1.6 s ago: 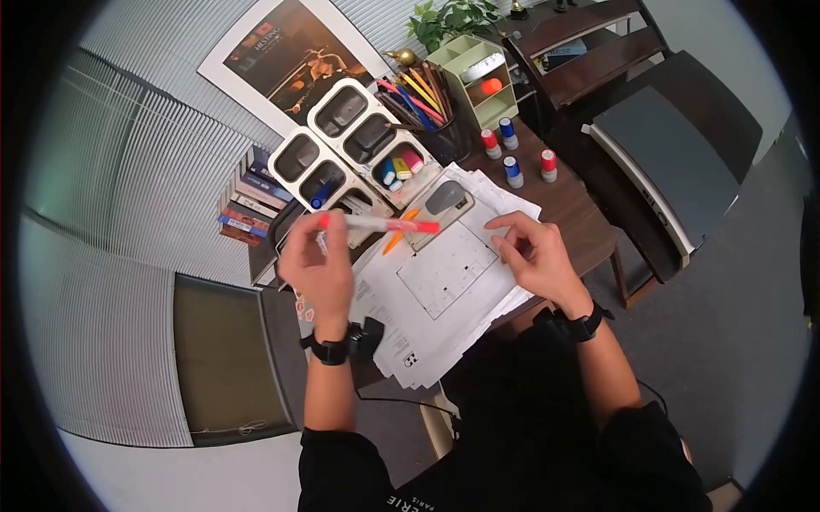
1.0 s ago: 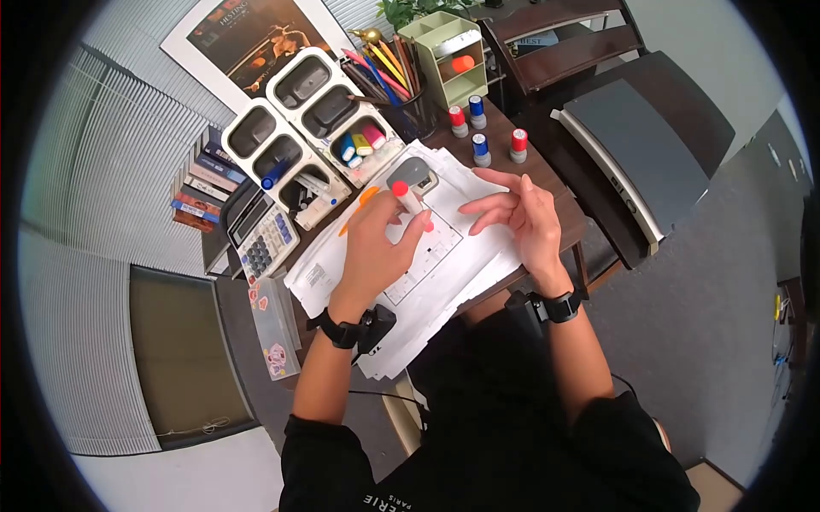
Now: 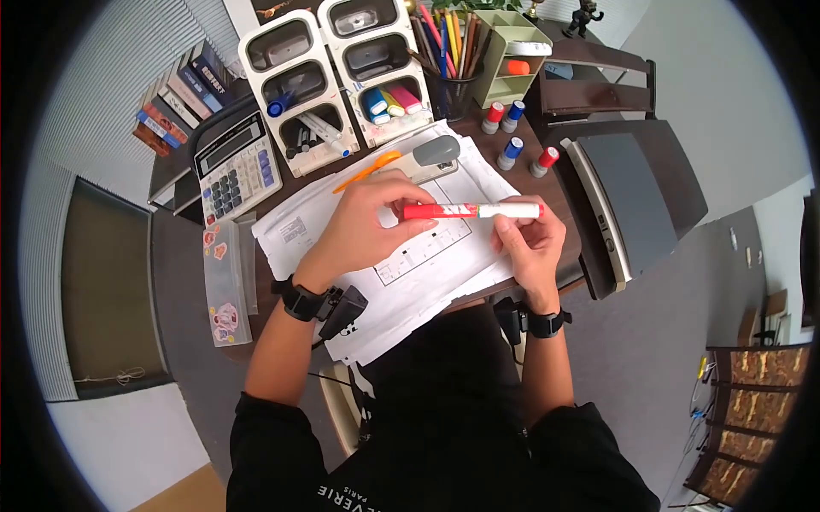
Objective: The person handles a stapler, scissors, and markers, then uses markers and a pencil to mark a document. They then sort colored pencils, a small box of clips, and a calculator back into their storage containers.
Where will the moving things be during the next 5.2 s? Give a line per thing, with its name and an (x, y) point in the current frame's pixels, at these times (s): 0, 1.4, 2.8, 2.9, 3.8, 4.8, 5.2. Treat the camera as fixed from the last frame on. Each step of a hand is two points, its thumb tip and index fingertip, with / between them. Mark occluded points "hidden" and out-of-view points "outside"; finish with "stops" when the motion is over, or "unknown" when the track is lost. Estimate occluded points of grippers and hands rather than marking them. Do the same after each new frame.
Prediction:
red and white marker: (471, 211) (562, 202) (483, 198) stops
red marker cap: (422, 211) (389, 178) (344, 165) stops
left hand: (432, 228)/(432, 208) (376, 173)/(398, 187) (327, 155)/(368, 159) (326, 155)/(366, 157) stops
right hand: (493, 219)/(498, 210) (547, 186)/(532, 183) (451, 204)/(457, 195) (450, 205)/(456, 196) (447, 208)/(454, 203) (452, 208)/(457, 207) (453, 208)/(459, 209)

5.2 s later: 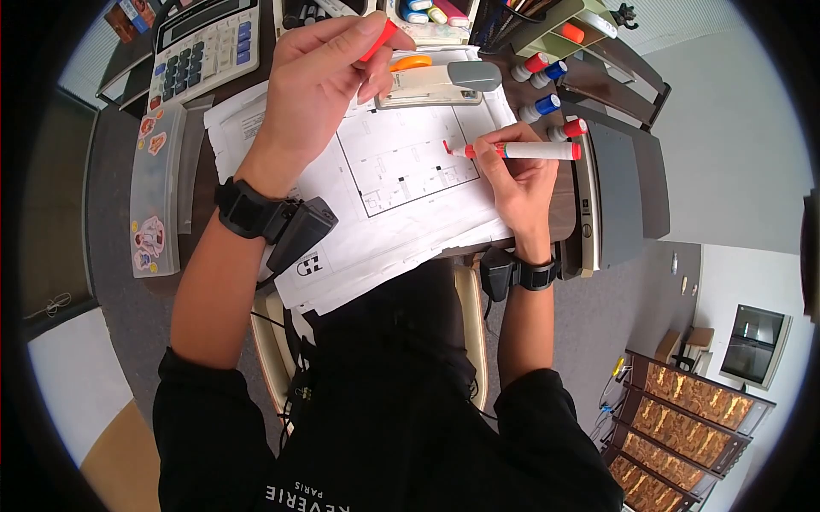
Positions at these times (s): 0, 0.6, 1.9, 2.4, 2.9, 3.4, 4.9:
red and white marker: (516, 150) (541, 148) (482, 160) (483, 162) (486, 165) (501, 162) (448, 172)
right hand: (477, 144)/(482, 147) (504, 132)/(510, 129) (440, 153)/(446, 145) (443, 155)/(447, 152) (444, 158)/(449, 158) (458, 153)/(462, 143) (401, 169)/(408, 161)

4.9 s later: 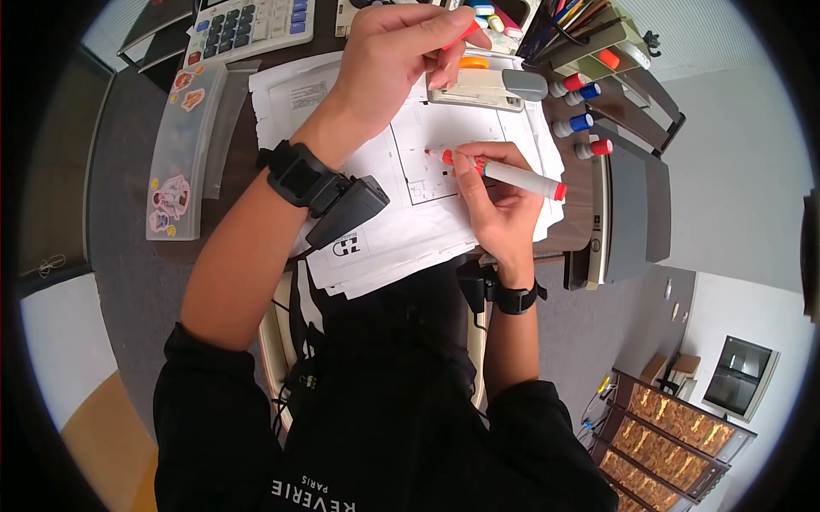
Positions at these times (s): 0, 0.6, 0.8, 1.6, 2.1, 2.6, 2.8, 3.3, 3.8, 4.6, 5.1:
red and white marker: (497, 172) (500, 174) (502, 174) (556, 169) (545, 192) (531, 195) (551, 191) (584, 195) (577, 201) (555, 198) (561, 75)
red marker cap: (464, 33) (463, 34) (460, 35) (445, 4) (422, 2) (423, 6) (431, 7) (503, 100) (502, 128) (512, 157) (498, 58)
left hand: (450, 12)/(481, 43) (448, 12)/(481, 43) (450, 10)/(480, 43) (468, 4)/(472, 8) (449, 1)/(442, 1) (447, 2)/(436, 7) (455, 5)/(449, 2) (508, 109)/(528, 101) (507, 138)/(511, 126) (512, 160)/(518, 153) (504, 58)/(517, 45)
right hand: (454, 163)/(459, 156) (457, 169)/(462, 161) (461, 168)/(464, 163) (541, 149)/(533, 145) (516, 181)/(516, 175) (497, 184)/(503, 178) (520, 174)/(522, 167) (592, 188)/(581, 177) (570, 190)/(571, 181) (551, 199)/(552, 177) (551, 192)/(537, 181)

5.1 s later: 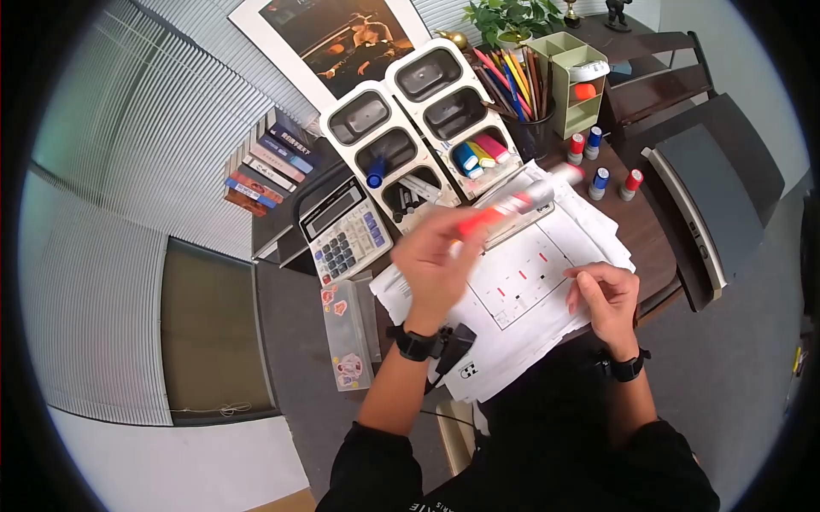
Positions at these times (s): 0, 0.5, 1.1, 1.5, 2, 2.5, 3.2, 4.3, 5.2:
red and white marker: (519, 201) (402, 201) (418, 191) stops
red marker cap: (475, 225) (402, 202) (426, 197) stops
blue highlighter: (466, 159) (466, 159) (466, 159) (466, 159) (464, 162) (461, 166) (571, 263) (576, 297) (588, 287)
translucent highlighter cap: hidden hidden hidden hidden hidden hidden (611, 250) (537, 292) (545, 296)
left hand: (475, 227)/(475, 212) (418, 199)/(404, 185) (409, 199)/(398, 189) (446, 199)/(445, 189) (484, 166)/(464, 166) (478, 172)/(462, 175) (531, 279)/(539, 267) (550, 310)/(550, 283) (555, 305)/(552, 303)
right hand: (579, 277)/(567, 273) (577, 277)/(565, 284) (574, 278)/(564, 283) (580, 276)/(568, 283) (578, 281)/(566, 286) (575, 281)/(563, 286) (585, 268)/(578, 248) (558, 305)/(551, 277) (574, 287)/(565, 280)

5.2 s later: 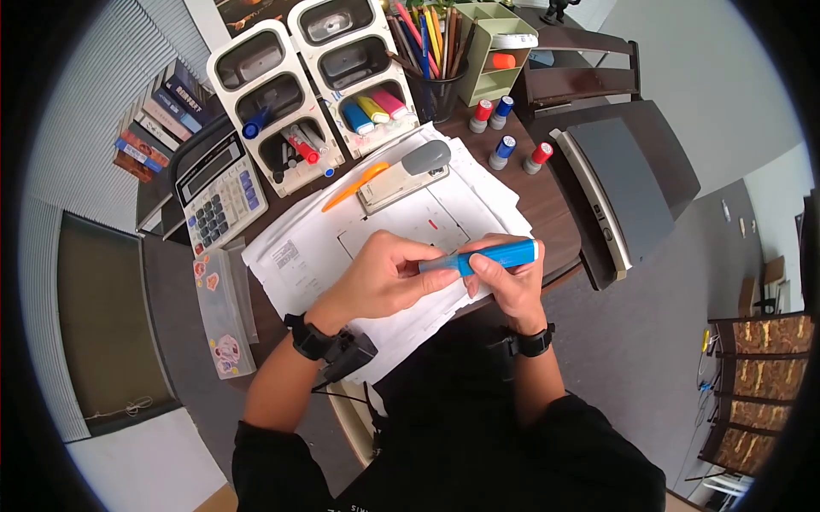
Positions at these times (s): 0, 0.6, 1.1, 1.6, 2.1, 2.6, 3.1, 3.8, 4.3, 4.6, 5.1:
blue highlighter: (487, 259) (510, 230) (494, 219) (484, 223) (484, 224) (485, 224) (482, 226) stops
translucent highlighter cap: (438, 268) (322, 184) (381, 231) stops
left hand: (450, 278)/(446, 276) (302, 183)/(332, 190) (389, 236)/(391, 242) (397, 232)/(393, 237) stops
right hand: (472, 258)/(461, 250) (493, 221)/(489, 221) (471, 224)/(473, 206) (463, 227)/(466, 218) (463, 228)/(467, 221) (463, 229)/(467, 222) (461, 232)/(464, 225) stops

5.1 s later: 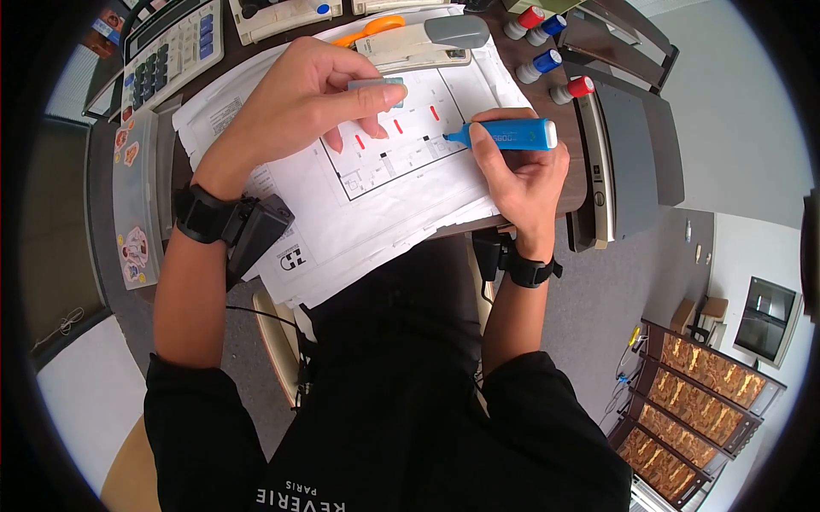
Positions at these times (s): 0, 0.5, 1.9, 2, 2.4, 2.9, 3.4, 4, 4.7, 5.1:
blue highlighter: (504, 134) (506, 135) (495, 134) (495, 133) (495, 133) (494, 132) (502, 130) (508, 129) (532, 127) (509, 139)
translucent highlighter cap: (377, 90) (377, 90) (377, 90) (377, 90) (377, 89) (377, 89) (378, 90) (375, 89) (376, 65) (371, 55)
left hand: (399, 97)/(389, 104) (397, 97)/(389, 105) (399, 96)/(390, 105) (399, 96)/(390, 105) (398, 99)/(392, 103) (394, 97)/(388, 102) (399, 97)/(388, 105) (390, 94)/(386, 104) (391, 68)/(389, 79) (383, 54)/(382, 70)
right hand: (473, 132)/(478, 125) (473, 133)/(479, 128) (464, 137)/(474, 124) (465, 137)/(475, 124) (463, 137)/(473, 124) (465, 131)/(473, 124) (475, 127)/(480, 123) (483, 124)/(487, 122) (504, 119)/(512, 108) (483, 141)/(490, 120)

